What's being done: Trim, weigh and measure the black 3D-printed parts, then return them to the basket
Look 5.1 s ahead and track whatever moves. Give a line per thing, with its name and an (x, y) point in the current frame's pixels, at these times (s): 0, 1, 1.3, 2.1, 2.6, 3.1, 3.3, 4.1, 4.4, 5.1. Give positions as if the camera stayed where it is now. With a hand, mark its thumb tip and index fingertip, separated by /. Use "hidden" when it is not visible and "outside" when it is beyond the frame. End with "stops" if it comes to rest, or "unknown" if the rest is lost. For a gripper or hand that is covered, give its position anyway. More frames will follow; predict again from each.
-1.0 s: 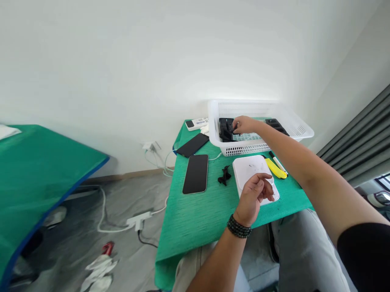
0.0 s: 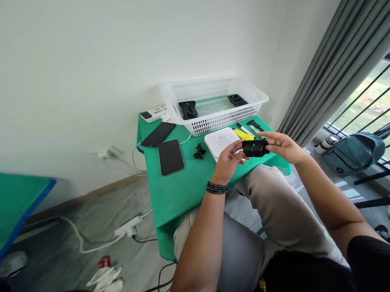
black 3D-printed part: (255, 148) (246, 145) (245, 150) (243, 138) (227, 141) stops
yellow utility knife: (243, 135) (243, 135) (243, 135) (243, 135) (243, 135) (243, 135) (243, 135) (241, 136) (245, 130) (245, 145)
left hand: (246, 150)/(245, 140) (239, 144)/(243, 149) (238, 144)/(237, 155) (204, 146)/(203, 143) (201, 144)/(203, 142) (204, 144)/(206, 143) (204, 145)/(206, 143) (219, 143)/(222, 138) (218, 144)/(222, 139) (220, 152)/(224, 141)
right hand: (265, 148)/(257, 137) (252, 137)/(249, 145) (251, 148)/(244, 152) (245, 139)/(242, 137) (237, 148)/(232, 145) (247, 140)/(243, 134) (253, 137)/(251, 131) (243, 143)/(239, 135) (246, 134)/(244, 129) (248, 148)/(246, 151)

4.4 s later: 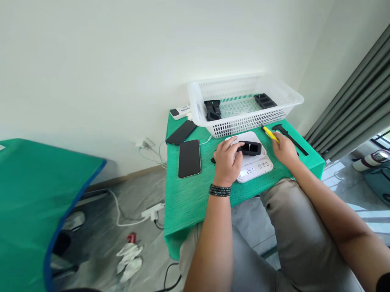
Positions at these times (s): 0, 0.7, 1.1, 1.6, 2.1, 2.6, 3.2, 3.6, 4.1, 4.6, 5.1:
black 3D-printed part: (249, 148) (250, 148) (241, 143) (249, 151) (248, 150) (248, 151) (248, 151) (237, 150) (239, 151) (243, 152) (243, 154)
yellow utility knife: (271, 135) (270, 156) (270, 157) (266, 159) (277, 148) (279, 147) (276, 150) (266, 156) (264, 159) (263, 160) (274, 151)
left hand: (239, 150)/(244, 144) (241, 159)/(246, 146) (243, 154)/(241, 151) (246, 159)/(247, 154) (245, 158)/(246, 154) (244, 159)/(245, 154) (245, 158)/(245, 154) (231, 146)/(234, 154) (242, 154)/(240, 151) (241, 157)/(244, 154) (242, 161)/(245, 157)
right hand: (272, 140)/(269, 134) (275, 161)/(271, 163) (274, 159)/(273, 163) (268, 168)/(266, 163) (275, 156)/(275, 153) (277, 153)/(279, 151) (274, 154)/(275, 156) (269, 163)/(269, 164) (268, 167)/(266, 164) (266, 167)/(265, 167) (275, 155)/(279, 161)

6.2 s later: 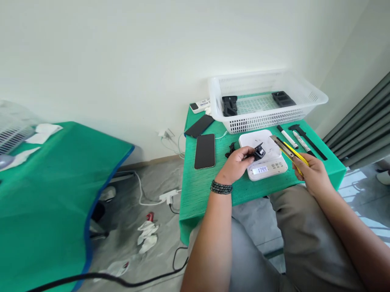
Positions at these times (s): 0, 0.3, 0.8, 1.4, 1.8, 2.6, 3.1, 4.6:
yellow utility knife: (292, 153) (281, 159) (284, 154) (285, 154) (281, 159) (285, 155) (284, 155) (277, 160)
left hand: (254, 158)/(259, 156) (255, 157)/(259, 155) (258, 159)/(258, 155) (263, 155)/(258, 156) (262, 155)/(257, 156) (260, 159)/(258, 152) (258, 159)/(256, 143) (256, 159)/(257, 153)
right hand: (290, 156)/(293, 165) (283, 168)/(283, 167) (290, 159)/(289, 167) (291, 156)/(289, 165) (284, 159)/(286, 168) (290, 159)/(287, 167) (286, 159)/(288, 165) (280, 167)/(277, 166)

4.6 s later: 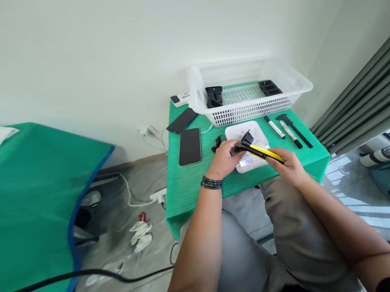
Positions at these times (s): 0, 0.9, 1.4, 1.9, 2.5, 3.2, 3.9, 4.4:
yellow utility knife: (262, 152) (268, 146) (274, 142) (270, 144) (266, 146) (264, 149) (269, 144) (268, 147)
left hand: (243, 152)/(244, 146) (249, 145)/(244, 146) (245, 147)/(245, 147) (249, 148)/(245, 149) (246, 150)/(247, 147) (246, 148)/(248, 144) (249, 146)/(244, 145) (245, 144)/(240, 135)
right hand: (265, 158)/(263, 158) (272, 153)/(272, 158) (274, 150)/(275, 154) unknown

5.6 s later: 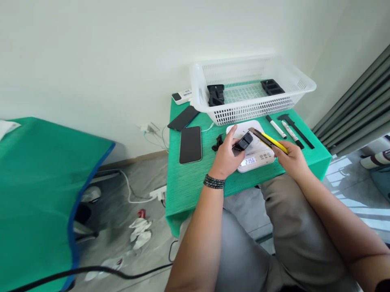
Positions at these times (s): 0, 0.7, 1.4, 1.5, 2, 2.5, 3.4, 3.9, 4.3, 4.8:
black 3D-printed part: (243, 143) (239, 139) (225, 151) (225, 152) (226, 154) (226, 156) (225, 156) (225, 158) (218, 153) (222, 155)
yellow utility knife: (270, 141) (269, 144) (263, 156) (264, 155) (264, 158) (265, 162) (264, 162) (264, 163) (258, 180) (263, 163)
left hand: (243, 151)/(237, 125) (241, 142)/(228, 123) (214, 131)/(222, 128) (217, 133)/(224, 129) (220, 136)/(226, 130) (220, 136)/(226, 132) (220, 136)/(227, 133) (220, 137)/(227, 134) (212, 134)/(217, 133) (217, 135)/(220, 135)
right hand: (272, 147)/(275, 153) (271, 151)/(273, 154) (269, 162)/(265, 154) (270, 162)/(265, 152) (270, 165)/(264, 156) (270, 166)/(263, 158) (269, 168)/(264, 160) (269, 168)/(263, 161) (266, 180)/(255, 174) (269, 168)/(261, 159)

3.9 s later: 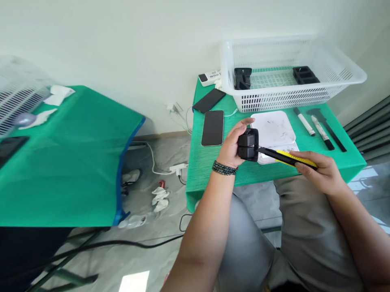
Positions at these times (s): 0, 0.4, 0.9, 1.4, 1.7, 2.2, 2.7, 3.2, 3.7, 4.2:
black 3D-printed part: (248, 145) (242, 139) (245, 142) (246, 144) (246, 143) (246, 144) (241, 139) (241, 138) (248, 137) (254, 138)
yellow utility knife: (288, 158) (279, 174) (288, 157) (287, 160) (286, 160) (286, 162) (280, 175) (292, 149) (306, 137) (309, 137)
left hand: (247, 122)/(253, 120) (239, 118)/(243, 119) (244, 121)/(247, 121) (246, 123)/(247, 122) (245, 123)/(247, 122) (244, 123)/(245, 123) (235, 119)/(237, 122) (232, 117)/(235, 122) (235, 115)/(241, 121) (245, 120)/(249, 121)
right hand: (294, 164)/(287, 155) (287, 175)/(276, 168) (294, 164)/(286, 153) (293, 166)/(284, 156) (293, 166)/(284, 156) (293, 167)/(285, 157) (287, 176)/(276, 168) (298, 157)/(291, 147) (308, 142)/(305, 132) (312, 136)/(308, 131)

